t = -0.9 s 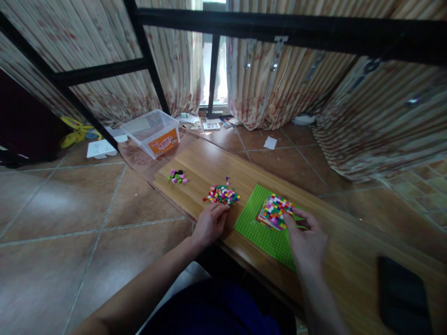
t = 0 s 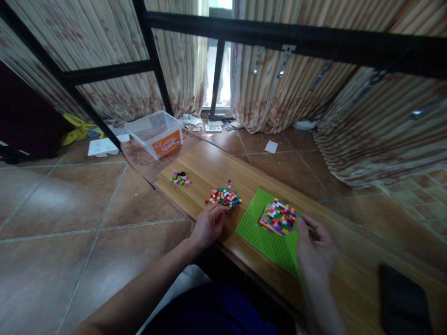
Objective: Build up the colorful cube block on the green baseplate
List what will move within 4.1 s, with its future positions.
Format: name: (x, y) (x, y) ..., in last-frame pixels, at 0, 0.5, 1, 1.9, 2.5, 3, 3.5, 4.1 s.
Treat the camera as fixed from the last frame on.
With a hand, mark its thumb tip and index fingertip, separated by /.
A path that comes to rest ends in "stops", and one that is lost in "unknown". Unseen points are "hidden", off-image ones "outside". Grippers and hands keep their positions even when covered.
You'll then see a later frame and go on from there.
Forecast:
small purple brick: (230, 182) (227, 176) (240, 183) hidden hidden hidden hidden hidden
left hand: (223, 214)/(230, 212) (228, 179)/(228, 180) (238, 187)/(241, 187) (287, 226)/(286, 220) (276, 224)/(283, 215) (280, 224)/(286, 216) stops
right hand: (299, 218)/(300, 216) (307, 243)/(305, 242) (306, 243)/(302, 242) (305, 243)/(298, 240) (302, 243)/(296, 239) (302, 237)/(296, 233) (286, 218)/(288, 221) (286, 218)/(288, 219)

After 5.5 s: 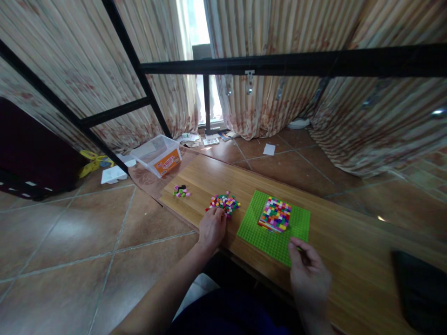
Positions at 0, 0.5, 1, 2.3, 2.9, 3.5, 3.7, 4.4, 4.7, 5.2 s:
left hand: (224, 215)/(225, 217) (238, 218)/(241, 218) (276, 227)/(272, 226) (274, 232)/(283, 220) (276, 233)/(283, 221) (278, 234)/(285, 219) (279, 239)/(284, 220) (227, 222)/(229, 216) (228, 219)/(229, 218) (231, 216)/(232, 218)
right hand: (291, 243)/(290, 242) (294, 244)/(292, 243) (281, 241)/(279, 231) (278, 218)/(275, 216) (286, 212)/(296, 207) (281, 213)/(288, 206) (281, 213)/(287, 205) (304, 232)/(307, 228) (306, 240)/(310, 235) (306, 242)/(309, 237)

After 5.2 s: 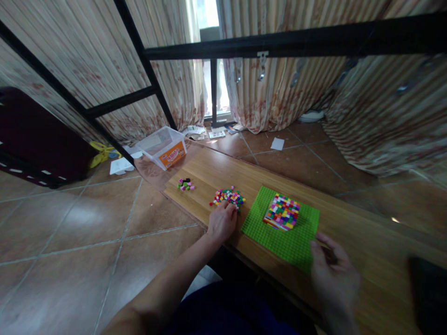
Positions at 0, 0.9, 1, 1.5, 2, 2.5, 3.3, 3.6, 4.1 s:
left hand: (235, 211)/(236, 213) (279, 216)/(285, 219) (280, 217)/(285, 217) (282, 219)/(285, 213) (279, 218)/(285, 214) (279, 218)/(286, 209) (227, 218)/(231, 211) (230, 217)/(231, 213) (240, 216)/(242, 218)
right hand: (314, 241)/(317, 236) (301, 241)/(298, 234) (301, 241)/(298, 235) (303, 240)/(298, 234) (292, 229)/(285, 218) (288, 227)/(282, 217) (301, 243)/(299, 229) (293, 249)/(290, 240) (291, 248)/(287, 239)

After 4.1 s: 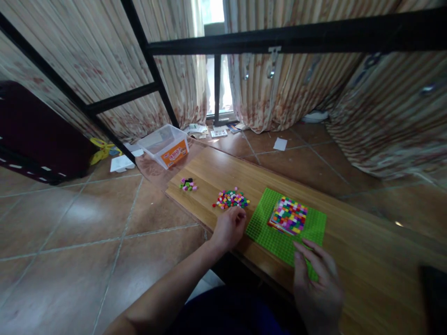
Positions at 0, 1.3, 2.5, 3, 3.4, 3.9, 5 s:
left hand: (244, 219)/(246, 220) (286, 233)/(290, 231) (283, 237)/(291, 221) (285, 238)/(290, 223) (284, 239)/(291, 220) (286, 239)/(292, 220) (241, 216)/(241, 211)
right hand: (299, 255)/(294, 245) (295, 242)/(289, 231) (290, 219)/(286, 217) (300, 217)/(304, 211) (292, 212)/(306, 206) (292, 213)/(298, 206) (312, 239)/(312, 233)

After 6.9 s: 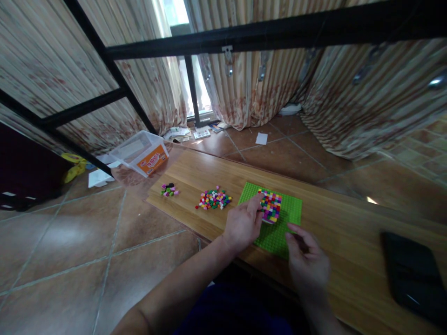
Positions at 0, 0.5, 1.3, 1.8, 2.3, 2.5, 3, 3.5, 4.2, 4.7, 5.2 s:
left hand: (259, 214)/(264, 196) (259, 213)/(261, 195) (260, 218)/(265, 207) (261, 222)/(263, 202) (218, 215)/(219, 208) (222, 213)/(223, 209) (225, 209)/(227, 211) (259, 208)/(264, 205) (258, 208)/(261, 206) (258, 207)/(261, 205) (259, 209)/(263, 209)
right hand: (288, 234)/(287, 228) (285, 226)/(283, 220) (268, 208)/(279, 200) (267, 207)/(276, 199) (303, 232)/(308, 226) (314, 240)/(319, 234) (318, 243)/(322, 237) (316, 244)/(315, 236) (314, 243)/(312, 237) stops

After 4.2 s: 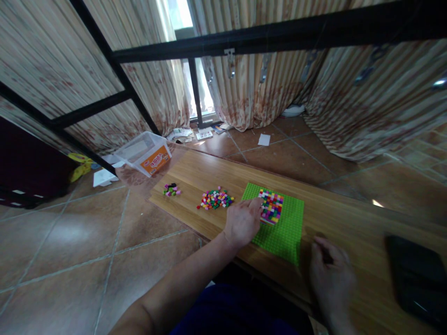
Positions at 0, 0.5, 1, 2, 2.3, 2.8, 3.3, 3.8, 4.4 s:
left hand: (259, 209)/(262, 207) (259, 208)/(262, 206) (260, 210)/(264, 210) (257, 216)/(264, 208) (225, 215)/(230, 214) (223, 208)/(226, 208) (232, 210)/(234, 211) (257, 209)/(264, 210) (259, 211)/(263, 206)

